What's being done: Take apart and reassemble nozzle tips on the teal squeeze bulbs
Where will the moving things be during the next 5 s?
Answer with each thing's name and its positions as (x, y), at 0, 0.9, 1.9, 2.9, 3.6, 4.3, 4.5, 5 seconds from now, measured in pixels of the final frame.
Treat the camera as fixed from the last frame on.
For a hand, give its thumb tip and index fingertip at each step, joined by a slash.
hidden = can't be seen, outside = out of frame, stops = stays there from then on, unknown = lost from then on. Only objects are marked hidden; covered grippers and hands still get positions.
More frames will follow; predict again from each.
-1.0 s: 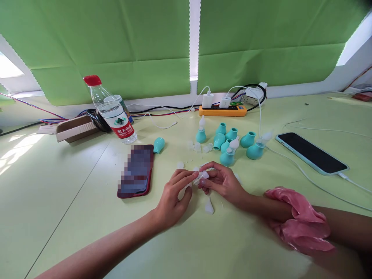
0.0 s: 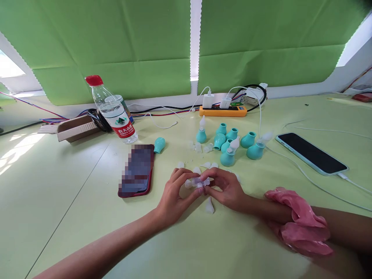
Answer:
teal squeeze bulb: (248, 140) (248, 140) (245, 134) (213, 180) (215, 181) (214, 183) (216, 178) (216, 177)
clear plastic nozzle connector: (196, 182) (194, 182) (190, 179) (192, 179) (195, 180) (197, 190) (198, 177) (200, 173)
white pointed nozzle tip: hidden hidden (197, 171) (197, 171) (197, 171) (197, 171) (197, 171) (188, 181)
left hand: (202, 189)/(202, 179) (199, 189)/(196, 183) (194, 185)/(190, 178) (191, 189)/(190, 176) (196, 190)/(195, 178) (199, 198)/(205, 185) (192, 189)/(190, 165) (189, 184)/(190, 179)
right hand: (202, 188)/(201, 182) (202, 188)/(196, 176) (248, 133)/(251, 129) (203, 186)/(199, 174) (208, 182)/(203, 176) (203, 199)/(202, 187) (203, 187)/(205, 176) (204, 182)/(203, 175)

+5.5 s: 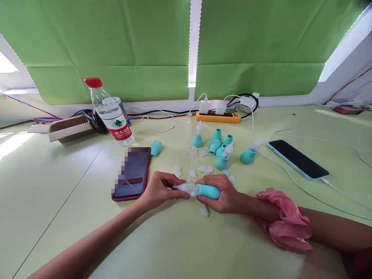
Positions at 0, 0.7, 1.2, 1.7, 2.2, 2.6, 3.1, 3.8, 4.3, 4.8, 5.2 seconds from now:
teal squeeze bulb: (208, 191) (208, 190) (213, 191) (214, 191) (221, 196) (218, 185) (173, 143) stops
clear plastic nozzle connector: (193, 189) (192, 191) (195, 188) (195, 181) (198, 192) (199, 181) (173, 134) stops
white pointed nozzle tip: (183, 187) (182, 189) (183, 185) (186, 179) (185, 189) (187, 176) (172, 126) stops
clear plastic nozzle connector: hidden hidden hidden hidden hidden hidden hidden hidden hidden (178, 218) (189, 206)
left hand: (191, 197)/(186, 190) (189, 200)/(184, 196) (191, 191)/(184, 189) (187, 180)/(186, 183) (188, 197)/(188, 194) (197, 186)/(195, 177) (178, 130)/(174, 132) (209, 166)/(207, 163) (199, 172)/(203, 164) (193, 192)/(195, 169) (183, 181)/(189, 169)
right hand: (199, 198)/(196, 191) (199, 200)/(198, 196) (200, 195)/(205, 202) (198, 187)/(198, 196) (208, 203)/(207, 201) (203, 194)/(201, 186) (210, 162)/(205, 150) (221, 157)/(218, 153) (219, 224)/(205, 185) (191, 192)/(187, 181) (199, 183)/(192, 176)

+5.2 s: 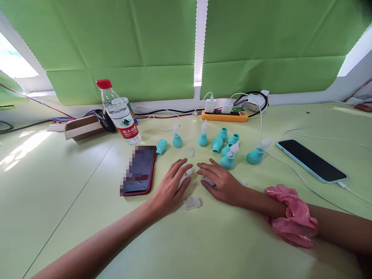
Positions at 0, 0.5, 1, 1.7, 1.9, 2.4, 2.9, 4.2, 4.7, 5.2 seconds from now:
clear plastic nozzle connector: (192, 203) (188, 186) (191, 184) (197, 185) (198, 186) (194, 186) (193, 185) (195, 186) stops
left hand: (188, 179)/(193, 168) (192, 191)/(196, 189) (192, 189)/(193, 183) (190, 188)/(195, 191) (190, 189)/(195, 190) (193, 190)/(193, 192) (193, 189)/(196, 186) stops
right hand: (203, 181)/(196, 175) (199, 178)/(195, 173) (199, 178)/(198, 177) (200, 178)/(199, 177) (201, 179)/(200, 180) (200, 188)/(196, 188) (199, 187)/(197, 186) (201, 188)/(198, 187) (201, 189)/(198, 187) (203, 186)/(197, 184)

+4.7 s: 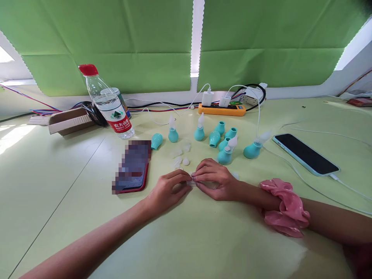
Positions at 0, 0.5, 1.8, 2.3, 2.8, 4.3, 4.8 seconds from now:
clear plastic nozzle connector: (191, 182) (193, 183) (193, 183) (193, 183) (193, 183) (195, 185) (185, 178)
left hand: (190, 186)/(193, 184) (189, 186)/(194, 183) (190, 187)/(195, 183) (190, 188)/(196, 183) (190, 188)/(195, 184) (191, 191)/(196, 187) (183, 184)/(187, 178)
right hand: (198, 185)/(194, 184) (199, 182)/(193, 180) (200, 185)/(197, 186) (200, 183)/(196, 183) (200, 183)/(194, 182) (176, 156)/(163, 149) (166, 146)/(162, 148)

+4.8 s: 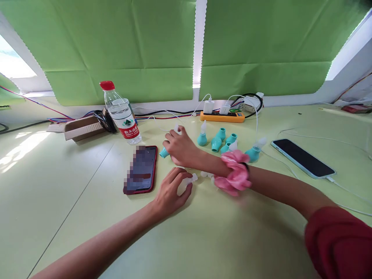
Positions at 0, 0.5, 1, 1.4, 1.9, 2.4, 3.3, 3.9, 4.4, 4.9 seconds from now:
teal squeeze bulb: (165, 152) (213, 179) (215, 181) (214, 184) (216, 185) (214, 191) (216, 190) stops
clear plastic nozzle connector: (191, 178) (193, 175) (198, 179) (197, 182) (201, 185) (197, 190) (198, 187) (200, 178) stops
white pointed nozzle tip: (192, 164) (192, 164) (192, 164) (192, 164) (192, 164) (192, 164) (191, 167) (192, 173) stops
left hand: (189, 184)/(193, 179) (193, 181)/(191, 172) (195, 182)/(195, 174) (199, 187)/(196, 178) (200, 191)/(207, 184) (185, 177)/(193, 162) (187, 168)/(187, 165) (189, 172)/(189, 167) (193, 177)/(191, 171) (194, 178)/(194, 173)
right hand: (174, 150)/(170, 152) (216, 187)/(212, 173) (213, 187)/(209, 177) (210, 185)/(208, 181) (211, 196)/(213, 191) (204, 202)/(207, 190) (203, 195)/(207, 192) (205, 185)/(205, 182) (202, 191)/(202, 184) (203, 193)/(204, 190)

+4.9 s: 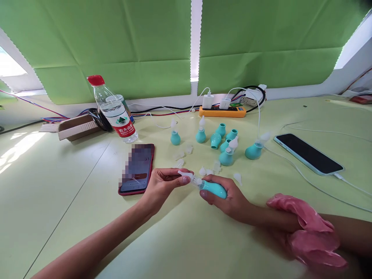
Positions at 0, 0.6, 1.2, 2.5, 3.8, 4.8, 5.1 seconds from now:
teal squeeze bulb: (214, 188) (213, 191) (216, 199) (162, 145) stops
clear plastic nozzle connector: (197, 182) (198, 181) (200, 186) (160, 137) stops
white pointed nozzle tip: (187, 176) (188, 174) (190, 179) (158, 131) stops
clear plastic nozzle connector: (180, 163) (180, 163) (180, 163) hidden (180, 160) (194, 188) (195, 189)
left hand: (189, 180)/(190, 173) (189, 176)/(192, 175) (192, 181)/(196, 182) (191, 173)/(191, 168) (181, 166)/(185, 159) (194, 192)/(196, 187) (193, 192)/(196, 187)
right hand: (199, 195)/(201, 191) (201, 186)/(201, 193) (204, 189)/(197, 199) (203, 214)/(203, 214) (203, 188)/(200, 187) (198, 189)/(196, 186) (198, 191)/(195, 189)

